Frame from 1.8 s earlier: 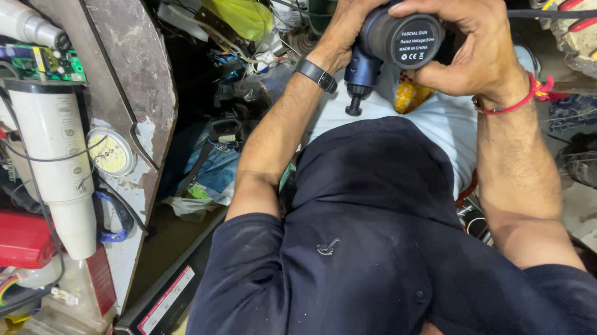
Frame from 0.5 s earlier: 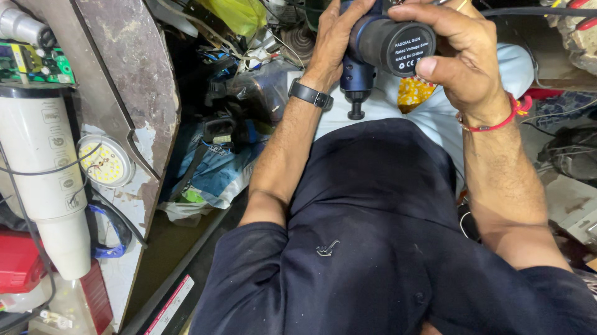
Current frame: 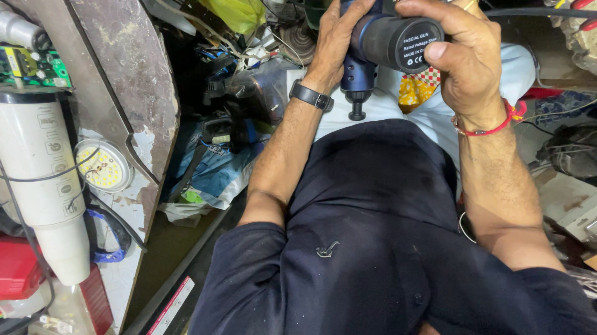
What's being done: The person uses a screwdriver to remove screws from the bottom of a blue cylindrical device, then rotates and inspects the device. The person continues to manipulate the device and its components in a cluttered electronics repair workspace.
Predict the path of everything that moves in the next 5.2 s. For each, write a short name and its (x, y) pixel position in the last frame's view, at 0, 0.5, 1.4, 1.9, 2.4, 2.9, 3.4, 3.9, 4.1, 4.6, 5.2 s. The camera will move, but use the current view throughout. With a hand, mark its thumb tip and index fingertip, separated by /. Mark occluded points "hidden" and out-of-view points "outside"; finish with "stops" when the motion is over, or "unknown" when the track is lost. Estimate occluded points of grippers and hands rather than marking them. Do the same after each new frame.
blue massage gun: (375, 45) (374, 45) (375, 45) (372, 71) (384, 79) (379, 79) (381, 82) (382, 83) (382, 82) (382, 82) (380, 91)
small thin screwdriver: (438, 3) (446, 2) (449, 3) (453, 69) (412, 70) hidden hidden hidden hidden hidden (411, 83)
left hand: (364, 3)/outside outside (363, 1)/outside (383, 43)/outside (393, 71)/(380, 19) (386, 77)/(375, 26) (389, 78)/(379, 29) (385, 78)/(378, 31) (385, 78)/(376, 30) (385, 78)/(376, 30) (383, 81)/(373, 33)
right hand: (436, 48)/(407, 6) (436, 52)/(405, 9) (437, 53)/(406, 12) (519, 75)/(460, 35) (416, 85)/(406, 64) (375, 131)/(392, 66) (375, 134)/(393, 69) (376, 133)/(393, 70) (376, 133)/(392, 69) (376, 133)/(393, 71) (414, 86)/(405, 69)

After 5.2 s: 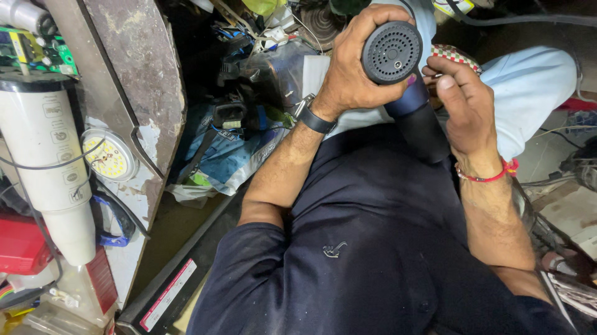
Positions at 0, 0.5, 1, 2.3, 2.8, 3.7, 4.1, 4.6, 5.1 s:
blue massage gun: (403, 84) (402, 85) (405, 79) (409, 42) (418, 42) (422, 48) (425, 49) (408, 35) (414, 23)
small thin screwdriver: (437, 75) (455, 51) hidden hidden hidden hidden hidden hidden hidden
left hand: (407, 72)/(403, 18) (409, 73)/(401, 18) (408, 68)/(396, 10) (336, 0)/(349, 6) (326, 1)/(332, 35) (346, 25)/outside (354, 21)/outside outside outside
right hand: (440, 79)/(432, 59) (447, 57)/(460, 43) outside (423, 121)/(405, 66) (416, 96)/(413, 38) (460, 91)/(423, 43) (525, 45)/(444, 34) (494, 62)/(441, 30) (481, 39)/(429, 11)

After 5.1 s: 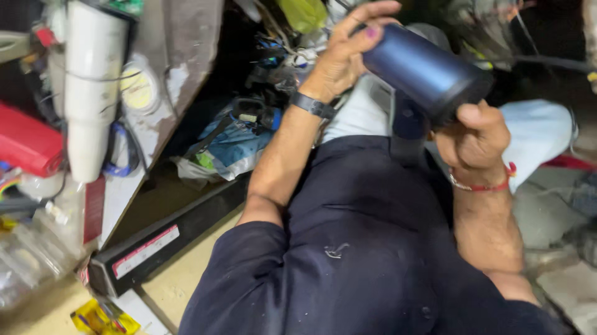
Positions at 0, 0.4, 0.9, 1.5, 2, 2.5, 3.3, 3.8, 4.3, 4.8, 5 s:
blue massage gun: (424, 79) (416, 80) (424, 83) (421, 84) (415, 87) (408, 97) (379, 93) (364, 124) (390, 139) (399, 137) (402, 134)
left hand: (377, 31)/(395, 8) (370, 29)/(388, 18) (377, 43)/(392, 11) (372, 42)/(385, 21) (365, 43)/(373, 27) unknown
right hand: (471, 105)/(438, 74) (457, 109)/(430, 62) (480, 113)/(442, 76) (471, 116)/(435, 69) (457, 120)/(426, 64) (378, 136)/(407, 76) (397, 149)/(477, 74) (380, 173)/(439, 94) (389, 181)/(460, 103) (400, 175)/(465, 88) (400, 176)/(462, 83)

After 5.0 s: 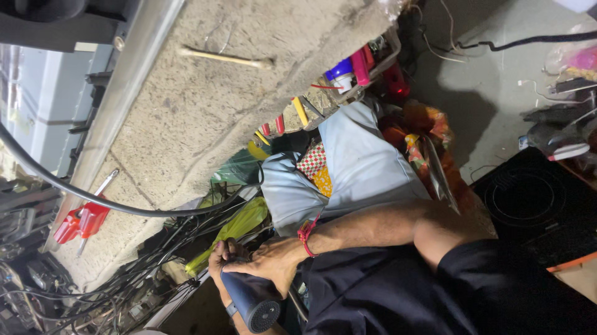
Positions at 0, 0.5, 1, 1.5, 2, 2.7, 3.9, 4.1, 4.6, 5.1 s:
blue massage gun: (250, 298) (253, 293) (250, 290) (241, 273) (260, 229) (266, 219) (270, 207) (270, 205) (264, 212) (246, 229)
left hand: (214, 241)/(221, 254) (219, 241)/(226, 250) (216, 244)/(223, 251) (220, 233)/(228, 234) (241, 214)/(244, 217) (248, 207)/(253, 206) (253, 202)/(259, 206) (253, 202)/(259, 205) (244, 209)/(251, 215) (221, 228)/(229, 239)
right hand: (286, 296)/(223, 268) (289, 292)/(225, 264) (289, 288)/(222, 262) (266, 289)/(221, 246) (261, 270)/(233, 230) (268, 263)/(237, 242) (262, 256)/(251, 241) (262, 254)/(252, 239) (262, 255)/(252, 239) (252, 264)/(239, 249)

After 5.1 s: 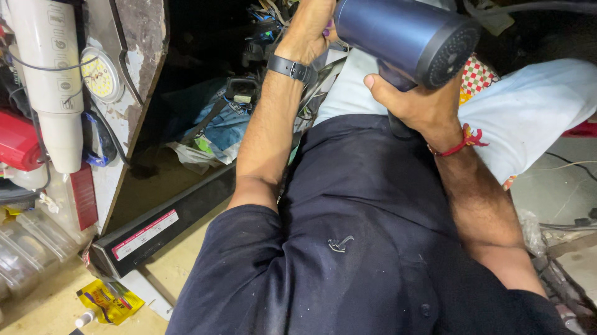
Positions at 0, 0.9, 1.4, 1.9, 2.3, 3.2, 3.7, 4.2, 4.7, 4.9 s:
blue massage gun: (406, 42) (448, 16) (455, 11) (439, 24) (441, 24) (447, 25) (410, 39) (413, 41) (403, 43) (399, 42)
right hand: (366, 77)/(385, 45) (420, 58)/(418, 28) (425, 53)/(422, 23) (408, 68)/(410, 39) (406, 68)/(407, 46) (412, 70)/(414, 42) (452, 74)/(417, 34) (483, 52)/(444, 39) (459, 56)/(424, 43) (453, 60)/(414, 41)

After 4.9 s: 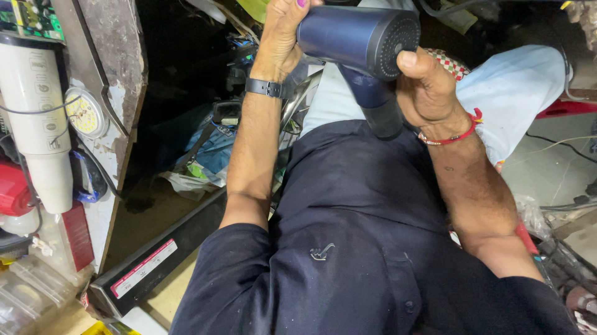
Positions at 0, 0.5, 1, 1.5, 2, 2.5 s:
blue massage gun: (359, 47) (373, 43) (373, 44) (386, 33) (419, 21) (373, 52)
left hand: outside/(313, 4) (317, 3)/outside (319, 3)/outside (300, 2)/outside outside/(325, 21) (383, 91)/outside
right hand: (407, 57)/(371, 44) (433, 48)/(403, 36) (433, 47)/(404, 35) (390, 79)/(390, 28) (392, 59)/(398, 21) (350, 97)/(375, 47)

